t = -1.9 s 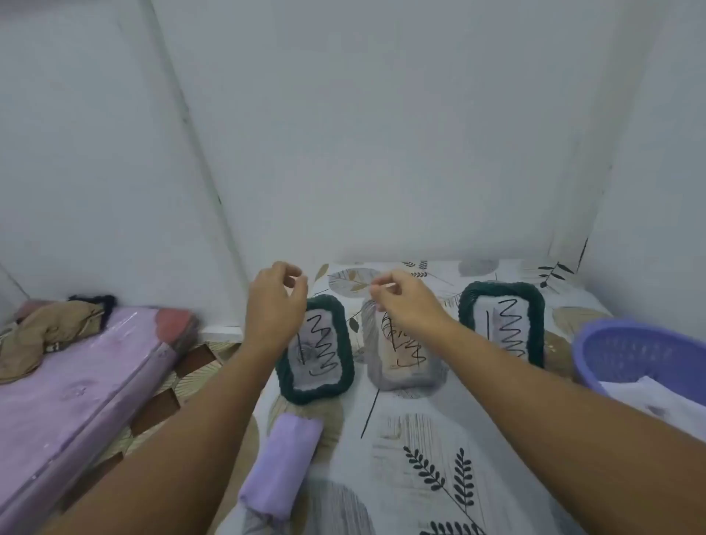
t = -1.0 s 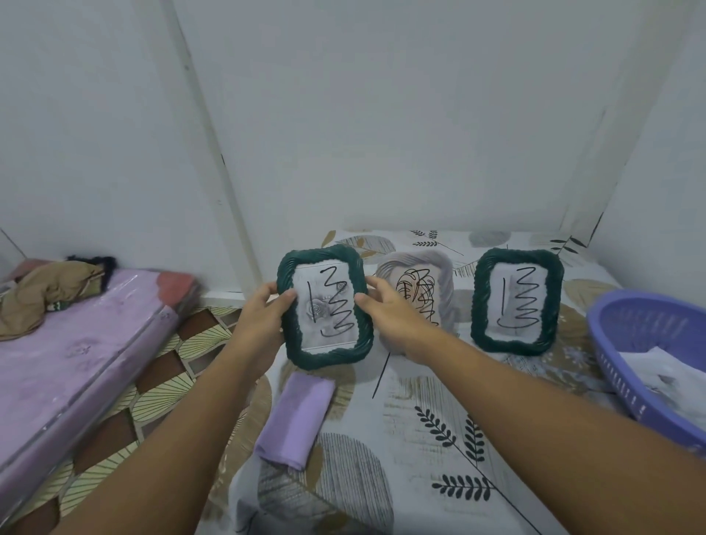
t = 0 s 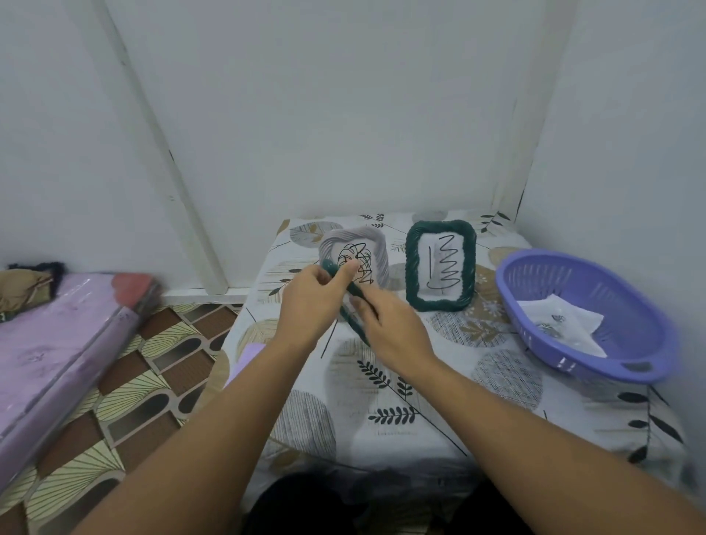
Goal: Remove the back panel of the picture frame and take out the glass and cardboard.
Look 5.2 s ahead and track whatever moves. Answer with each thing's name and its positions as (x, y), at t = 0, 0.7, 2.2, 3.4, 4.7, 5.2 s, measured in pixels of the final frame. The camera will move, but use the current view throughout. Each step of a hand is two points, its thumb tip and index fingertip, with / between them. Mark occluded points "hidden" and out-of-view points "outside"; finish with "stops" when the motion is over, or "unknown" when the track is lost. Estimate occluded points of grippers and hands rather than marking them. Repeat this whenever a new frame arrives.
green woven picture frame: (349, 300) (366, 344) (382, 375) (381, 373) stops
brown cardboard back panel: hidden (366, 343) (380, 367) stops
left hand: (355, 257)/(339, 285) (329, 306)/(329, 315) (349, 335)/(343, 344) (349, 329)/(341, 334) (358, 420)/(355, 397) (360, 417)/(360, 400)
right hand: (357, 294)/(349, 293) (366, 320)/(386, 297) (397, 324)/(405, 331) (409, 330)/(413, 321) (407, 414)/(404, 388) (407, 416)/(404, 390)

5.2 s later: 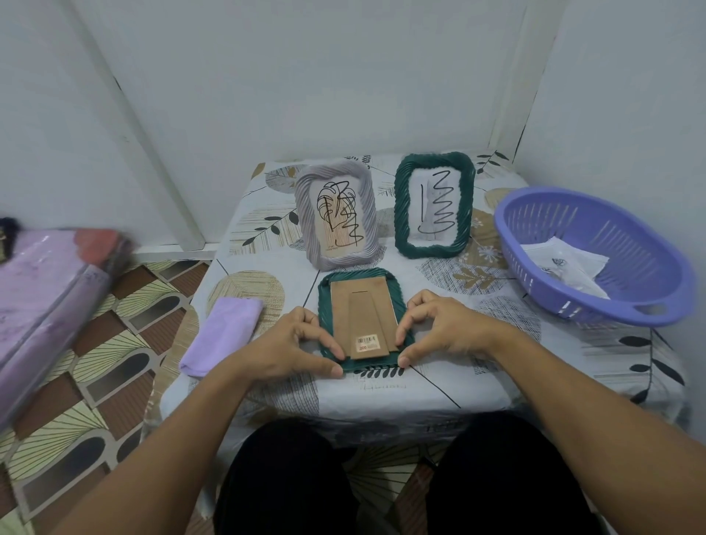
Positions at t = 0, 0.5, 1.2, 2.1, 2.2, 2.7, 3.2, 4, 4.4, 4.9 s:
green woven picture frame: (364, 320) (365, 320) (365, 319) (365, 320) (364, 319) (351, 320) stops
brown cardboard back panel: (363, 317) (363, 317) (363, 317) (363, 317) (363, 317) (349, 317) (338, 317) (338, 316) (340, 315) (340, 300)
left hand: (343, 372)/(343, 354) (344, 373)/(345, 356) (326, 321)/(324, 305) (320, 302)/(310, 291) (320, 301)/(312, 299) (308, 307)/(305, 309) (308, 306)/(306, 308) (309, 307)/(305, 308) (309, 307)/(305, 309) (295, 280)/(306, 292)
right hand: (396, 368)/(392, 341) (398, 368)/(392, 341) (399, 364)/(391, 341) (400, 305)/(398, 289) (395, 305)/(397, 292) (374, 289)/(379, 281) (325, 318)/(350, 292) (326, 317)/(345, 302) (326, 310)/(340, 289) (324, 293)/(338, 276)

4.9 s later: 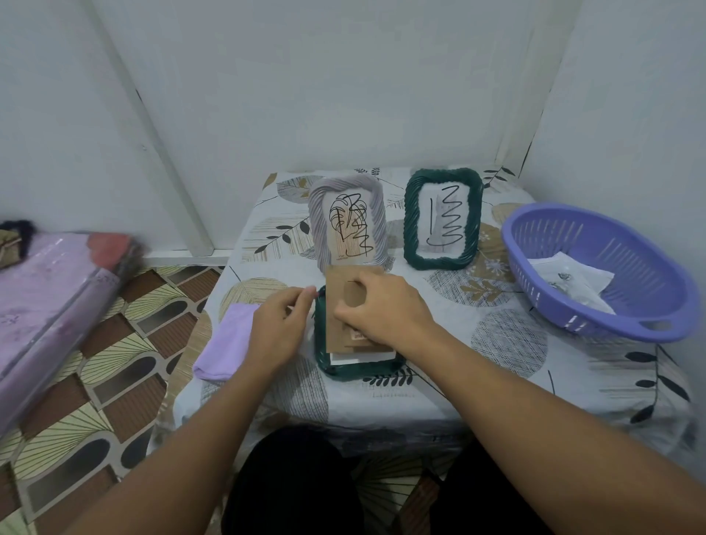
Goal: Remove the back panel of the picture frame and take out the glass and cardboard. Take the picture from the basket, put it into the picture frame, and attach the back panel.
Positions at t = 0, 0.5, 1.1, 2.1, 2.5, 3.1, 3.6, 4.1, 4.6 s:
brown cardboard back panel: (353, 309) (356, 296) (428, 303) (444, 321) stops
white backing sheet: (362, 356) (362, 356) (362, 356) (362, 356) (368, 328) stops
left hand: (309, 288)/(318, 300) (329, 286)/(335, 299) (315, 309)/(314, 308) (315, 300)/(309, 304) (350, 320)/(318, 324) (343, 327)/(320, 323) (341, 327)/(324, 321) (348, 324)/(324, 312) (334, 311)/(326, 306)
right hand: (336, 302)/(349, 285) (340, 294)/(377, 251) (403, 301)/(441, 263) (377, 307)/(386, 297) (370, 323)/(385, 309) stops

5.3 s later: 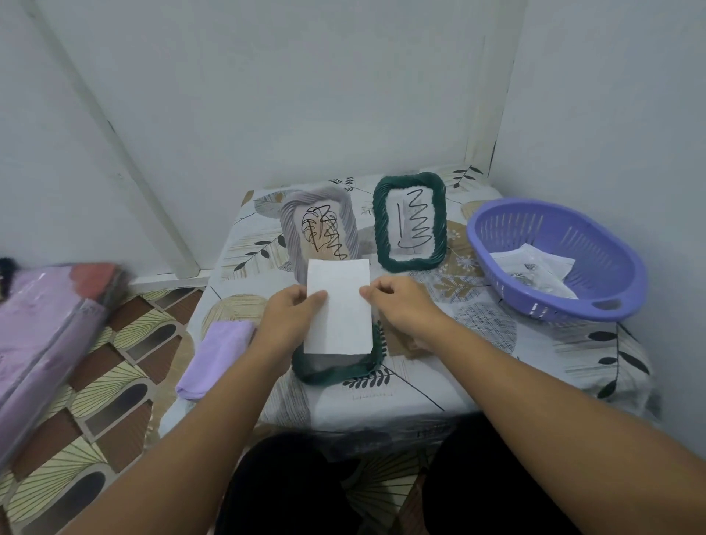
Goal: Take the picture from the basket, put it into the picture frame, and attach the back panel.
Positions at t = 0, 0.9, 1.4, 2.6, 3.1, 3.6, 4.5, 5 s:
white backing sheet: (339, 307) (463, 294) (493, 309) (487, 307) stops
printed picture with white back: (533, 270) (533, 270) (533, 270) (511, 275) (515, 273) (513, 240) (339, 278) (330, 322)
purple plastic basket: (556, 259) (567, 248) (560, 251) (552, 259) stops
left hand: (320, 289)/(322, 297) (445, 287)/(449, 288) (491, 290)/(486, 288) (488, 247)/(476, 262) (488, 248)/(479, 265) (490, 238)/(460, 239) (323, 265)/(329, 268) (316, 311)/(303, 316)
right hand: (363, 285)/(366, 303) (514, 272)/(523, 276) (510, 286)/(512, 282) (531, 292)/(548, 271) (562, 278)/(556, 271) (551, 240)/(556, 245) (361, 270)/(370, 260) (348, 316)/(354, 310)

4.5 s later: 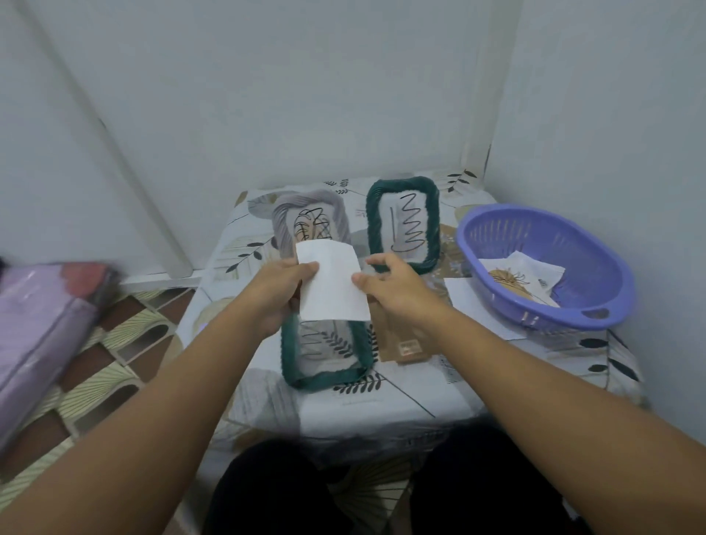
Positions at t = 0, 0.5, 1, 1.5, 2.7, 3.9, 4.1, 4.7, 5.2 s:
brown cardboard back panel: (402, 336) (402, 336) (402, 336) (402, 336) (402, 336) (398, 325) (399, 325) (356, 297) (312, 316)
printed picture with white back: (331, 281) (309, 327) (309, 335) (307, 339) (308, 338) (307, 349) stops
left hand: (315, 268)/(321, 272) (308, 314)/(294, 319) (313, 327)/(296, 319) (309, 330)/(297, 313) (311, 328)/(299, 320) (283, 320)/(280, 317) (283, 320)/(280, 317) (281, 311)/(275, 312) (292, 306)/(293, 321)
right hand: (353, 274)/(363, 264) (340, 321)/(346, 314) (344, 330)/(349, 313) (344, 332)/(349, 310) (337, 331)/(344, 310) (382, 322)/(416, 291) (379, 324)/(421, 291) (336, 292)/(370, 268) (318, 297)/(328, 289)

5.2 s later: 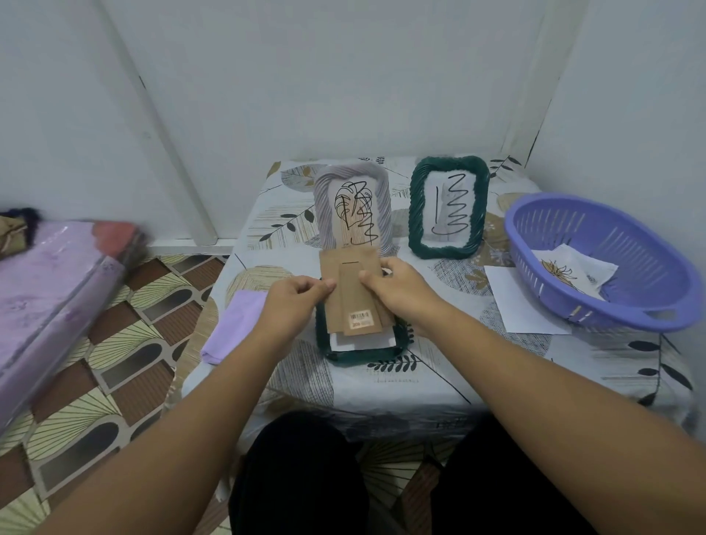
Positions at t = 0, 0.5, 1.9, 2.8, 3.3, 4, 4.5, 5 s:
brown cardboard back panel: (354, 290) (361, 309) (361, 316) stops
left hand: (332, 279)/(331, 294) (342, 297)/(332, 306) (341, 303)/(328, 296) (339, 291)/(319, 282) (338, 293)/(316, 278) (337, 294)/(318, 279) (338, 294)/(320, 277) (339, 295)/(323, 286)
right hand: (358, 272)/(367, 265) (367, 294)/(378, 287) (367, 304)/(382, 288) (366, 308)/(384, 273) stops

